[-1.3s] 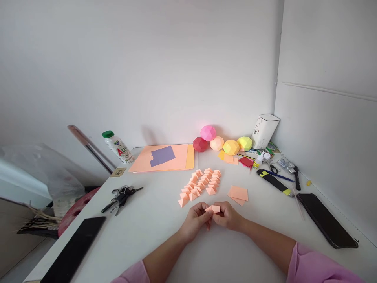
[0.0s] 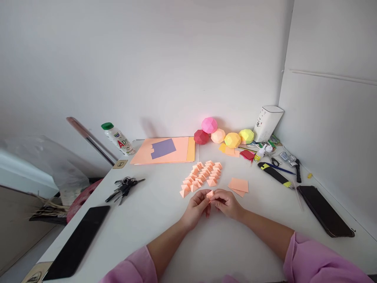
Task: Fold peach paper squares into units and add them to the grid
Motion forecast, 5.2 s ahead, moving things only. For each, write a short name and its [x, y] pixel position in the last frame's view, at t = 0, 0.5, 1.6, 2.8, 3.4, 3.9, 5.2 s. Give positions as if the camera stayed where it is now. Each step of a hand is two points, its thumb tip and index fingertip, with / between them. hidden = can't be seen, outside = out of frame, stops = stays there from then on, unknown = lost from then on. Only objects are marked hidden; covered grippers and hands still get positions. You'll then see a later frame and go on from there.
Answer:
left hand: [211, 197]/[211, 193] [212, 200]/[212, 191] [209, 202]/[212, 193] [207, 193]/[206, 197] [206, 192]/[204, 190] [206, 193]/[204, 190] [224, 249]/[221, 213]
right hand: [212, 201]/[211, 204] [212, 199]/[213, 200] [216, 204]/[212, 198] [212, 196]/[212, 200] [215, 193]/[214, 197] [215, 194]/[215, 197] [213, 190]/[213, 197]

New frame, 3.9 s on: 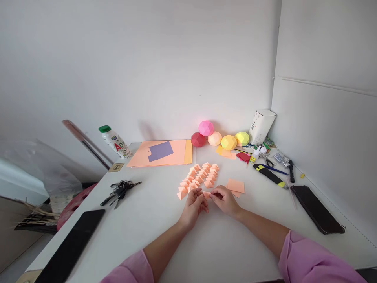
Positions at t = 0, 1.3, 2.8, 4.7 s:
left hand: [204, 194]/[201, 191] [222, 249]/[219, 214] [219, 248]/[217, 202] [230, 282]/[229, 225]
right hand: [212, 195]/[212, 198] [210, 191]/[211, 199] [225, 193]/[224, 180] [208, 208]/[210, 215]

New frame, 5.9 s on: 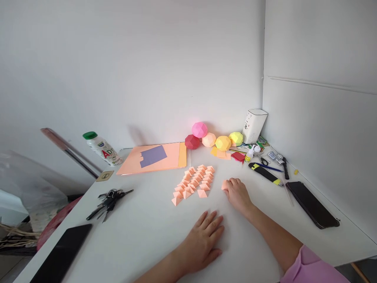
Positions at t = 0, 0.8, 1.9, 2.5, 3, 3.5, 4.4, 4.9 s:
peach paper square: [226, 186] [226, 186] [204, 211] [202, 207] [204, 206] [205, 204] [204, 209] [204, 208]
left hand: [220, 254]/[227, 230] [220, 252]/[227, 229] [204, 206]/[197, 213] [202, 205]/[199, 213] [203, 205]/[200, 214] [198, 202]/[197, 212] [206, 207]/[203, 213] [200, 203]/[205, 211]
right hand: [226, 189]/[227, 186] [234, 188]/[226, 181] [214, 204]/[205, 199] [207, 214]/[206, 214] [209, 205]/[210, 211] [211, 204]/[209, 192] [207, 219]/[206, 217] [208, 208]/[210, 211]

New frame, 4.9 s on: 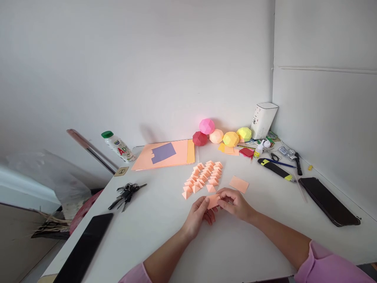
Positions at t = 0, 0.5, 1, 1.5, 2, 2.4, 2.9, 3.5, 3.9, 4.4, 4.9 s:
left hand: [210, 197]/[215, 205] [216, 202]/[214, 207] [216, 203]/[214, 209] [216, 203]/[214, 209] [217, 203]/[214, 209] [217, 203]/[215, 209] [217, 203]/[215, 209] [217, 204]/[214, 210] [217, 204]/[214, 212] [216, 205]/[214, 213] [216, 210]/[212, 219]
right hand: [218, 201]/[220, 204] [217, 201]/[216, 199] [217, 201]/[219, 205] [217, 201]/[220, 205] [217, 200]/[220, 204] [217, 201]/[220, 204] [217, 202]/[219, 205] [218, 202]/[220, 205] [218, 201]/[220, 205] [218, 205]/[218, 205] [220, 215]/[222, 212]

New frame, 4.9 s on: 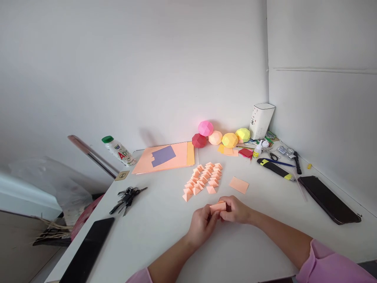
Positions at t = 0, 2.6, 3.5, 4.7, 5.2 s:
right hand: [221, 216]/[223, 213] [222, 212]/[225, 214] [221, 208]/[223, 213] [220, 206]/[222, 211] [219, 206]/[220, 211]

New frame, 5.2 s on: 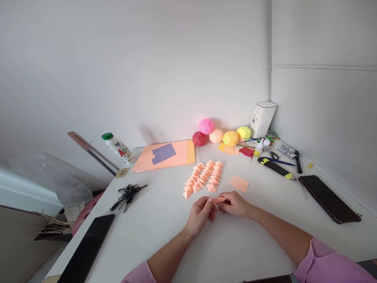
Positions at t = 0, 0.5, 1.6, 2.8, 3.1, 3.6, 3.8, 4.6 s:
left hand: [212, 198]/[218, 204] [213, 197]/[215, 207] [215, 199]/[215, 204] [217, 203]/[214, 201] [218, 204]/[215, 201] [216, 204]/[214, 200] [213, 198]/[213, 204] [210, 196]/[213, 204]
right hand: [219, 204]/[220, 209] [220, 205]/[219, 209] [220, 204]/[218, 208] [221, 207]/[217, 209] [220, 206]/[218, 210] [222, 206]/[217, 209] [221, 208]/[214, 189] [217, 217]/[213, 204]

